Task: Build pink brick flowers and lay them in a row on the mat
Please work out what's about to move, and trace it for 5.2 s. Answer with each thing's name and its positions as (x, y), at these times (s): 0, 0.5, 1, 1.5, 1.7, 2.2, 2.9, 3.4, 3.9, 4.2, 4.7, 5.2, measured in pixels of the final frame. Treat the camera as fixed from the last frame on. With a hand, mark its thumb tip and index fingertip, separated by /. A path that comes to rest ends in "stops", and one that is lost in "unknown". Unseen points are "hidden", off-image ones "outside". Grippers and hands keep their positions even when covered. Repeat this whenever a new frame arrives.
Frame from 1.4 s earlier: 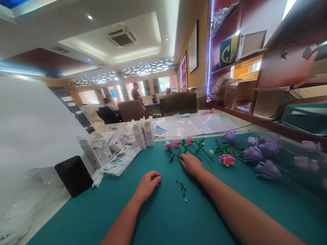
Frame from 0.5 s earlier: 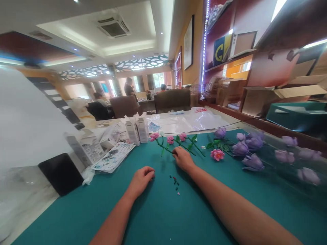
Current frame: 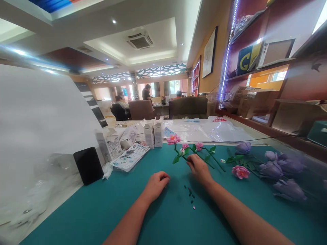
pink brick flower with white bud: (177, 149) (181, 146) (192, 142) (193, 151) (192, 153) (185, 151) (182, 155) (182, 156) (183, 155) stops
left hand: (168, 179)/(170, 181) (168, 178)/(170, 181) (169, 179)/(171, 181) (170, 178)/(171, 182) (169, 179)/(171, 181) (171, 164)/(172, 164) (177, 152)/(175, 151) (176, 153)/(173, 153) (176, 154)/(173, 146) (176, 152)/(171, 143) (184, 162)/(180, 158) (182, 160)/(182, 159)

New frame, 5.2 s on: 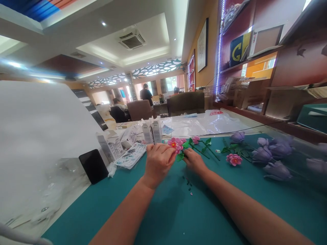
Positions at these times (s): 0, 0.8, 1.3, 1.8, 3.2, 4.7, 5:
pink brick flower with white bud: (179, 146) (175, 154) (174, 157) (173, 153) (186, 139) (189, 133) (191, 133)
left hand: (175, 152)/(175, 152) (173, 147)/(179, 146) (174, 149)/(178, 153) (168, 145)/(174, 145) (164, 171)/(166, 172) (172, 186)/(173, 189) (173, 186)/(173, 188)
right hand: (184, 156)/(184, 159) (182, 159)/(180, 160) (181, 160)/(181, 162) (181, 161)/(181, 163) (186, 152)/(190, 157) (190, 149)/(187, 150) (190, 149)/(187, 150)

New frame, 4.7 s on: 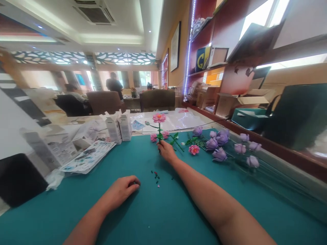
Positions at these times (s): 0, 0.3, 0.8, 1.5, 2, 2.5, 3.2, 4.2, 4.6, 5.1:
pink brick flower with white bud: (159, 129) (161, 129) (160, 133) (158, 134) (157, 134) (157, 134) (155, 135) (147, 136) (148, 140) (149, 143)
right hand: (159, 145)/(157, 146) (159, 145)/(156, 146) (159, 148)/(157, 149) (159, 151)/(158, 152) (159, 151)/(158, 153) (159, 152)/(157, 152) (159, 152)/(157, 154) (158, 152)/(154, 152) (161, 154)/(157, 153) (161, 154)/(160, 154)

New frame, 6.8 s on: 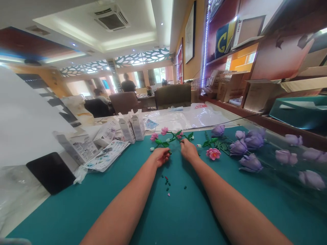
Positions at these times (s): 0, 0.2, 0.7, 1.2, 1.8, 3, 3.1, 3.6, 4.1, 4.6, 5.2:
pink brick flower with white bud: (160, 144) (157, 144) (157, 147) (158, 146) (157, 146) (153, 147) stops
pink brick flower with white bud: (173, 135) (170, 139) (169, 143) (172, 142) (171, 142) (160, 137) (158, 136) (167, 132) (165, 131) (169, 137) (167, 139)
pink brick flower with white bud: (188, 137) (188, 137) (188, 137) (188, 137) (188, 137) (188, 137) (188, 138) (186, 139) (189, 122) (185, 140) (191, 144)
left hand: (169, 148)/(170, 151) (167, 155)/(165, 157) (163, 162)/(161, 164) (163, 161)/(161, 163) (161, 160)/(166, 159) (150, 140)/(152, 140) (151, 138)/(153, 138) (164, 136)/(163, 138) (164, 136)/(160, 137) (168, 142)/(165, 143) (168, 144)/(164, 145)
right hand: (182, 143)/(181, 143) (179, 146)/(178, 147) (179, 151)/(180, 152) (181, 154)/(181, 153) (178, 154)/(178, 153) (176, 139)/(173, 139) (179, 135)/(177, 132) (191, 143)/(190, 141) (196, 130)/(196, 131) (191, 133)/(190, 135) (191, 136)/(187, 138)

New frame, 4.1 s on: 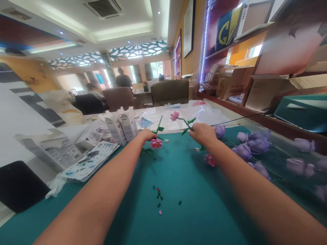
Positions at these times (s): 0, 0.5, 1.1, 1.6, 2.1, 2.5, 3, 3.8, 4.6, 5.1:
pink brick flower with white bud: (148, 151) (148, 151) (148, 151) (148, 151) (148, 151) (142, 153) (135, 159) (142, 145) (144, 149) (142, 146)
pink brick flower with white bud: (157, 135) (161, 142) (160, 144) (159, 147) stops
pink brick flower with white bud: (185, 122) (181, 144) (187, 148) (189, 146) (180, 146) (180, 146) (180, 146) (180, 146) (180, 146) (186, 141)
left hand: (157, 139)/(154, 139) (162, 146)/(159, 147) (162, 147)/(158, 148) (163, 149)/(158, 149) (143, 141)/(145, 141) (135, 150)/(145, 148) (129, 166)/(127, 167) (144, 144)/(142, 148) (146, 140)/(145, 142) (161, 156)/(162, 154)
right hand: (194, 132)/(193, 132) (188, 135)/(187, 137) (188, 138)/(184, 140) (188, 138)/(180, 138) (154, 148)/(158, 149) (155, 155)/(155, 157) (155, 146)/(152, 149) (177, 178)/(177, 184) (194, 155)/(188, 150) (190, 151)/(189, 152)

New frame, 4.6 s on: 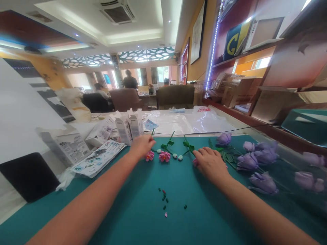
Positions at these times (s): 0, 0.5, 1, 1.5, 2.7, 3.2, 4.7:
pink brick flower with white bud: (151, 150) (150, 147) (150, 147) (150, 147) (150, 147) (150, 147) (159, 148)
pink brick flower with white bud: (167, 148) (167, 148) (175, 147) (176, 143) (172, 150) (175, 150) (175, 151)
pink brick flower with white bud: (191, 149) (193, 146) (197, 146) (200, 150) stops
left hand: (154, 141)/(152, 144) (167, 158)/(168, 156) (173, 159)/(173, 158) (180, 159)/(177, 149) (171, 164)/(172, 153) (176, 162)/(178, 157) (161, 160)/(162, 154)
right hand: (200, 160)/(194, 154) (196, 156)/(194, 157) (199, 154)/(197, 152) (217, 166)/(215, 160) (191, 169)/(187, 165) (188, 175)/(188, 175) (189, 175)/(187, 177)

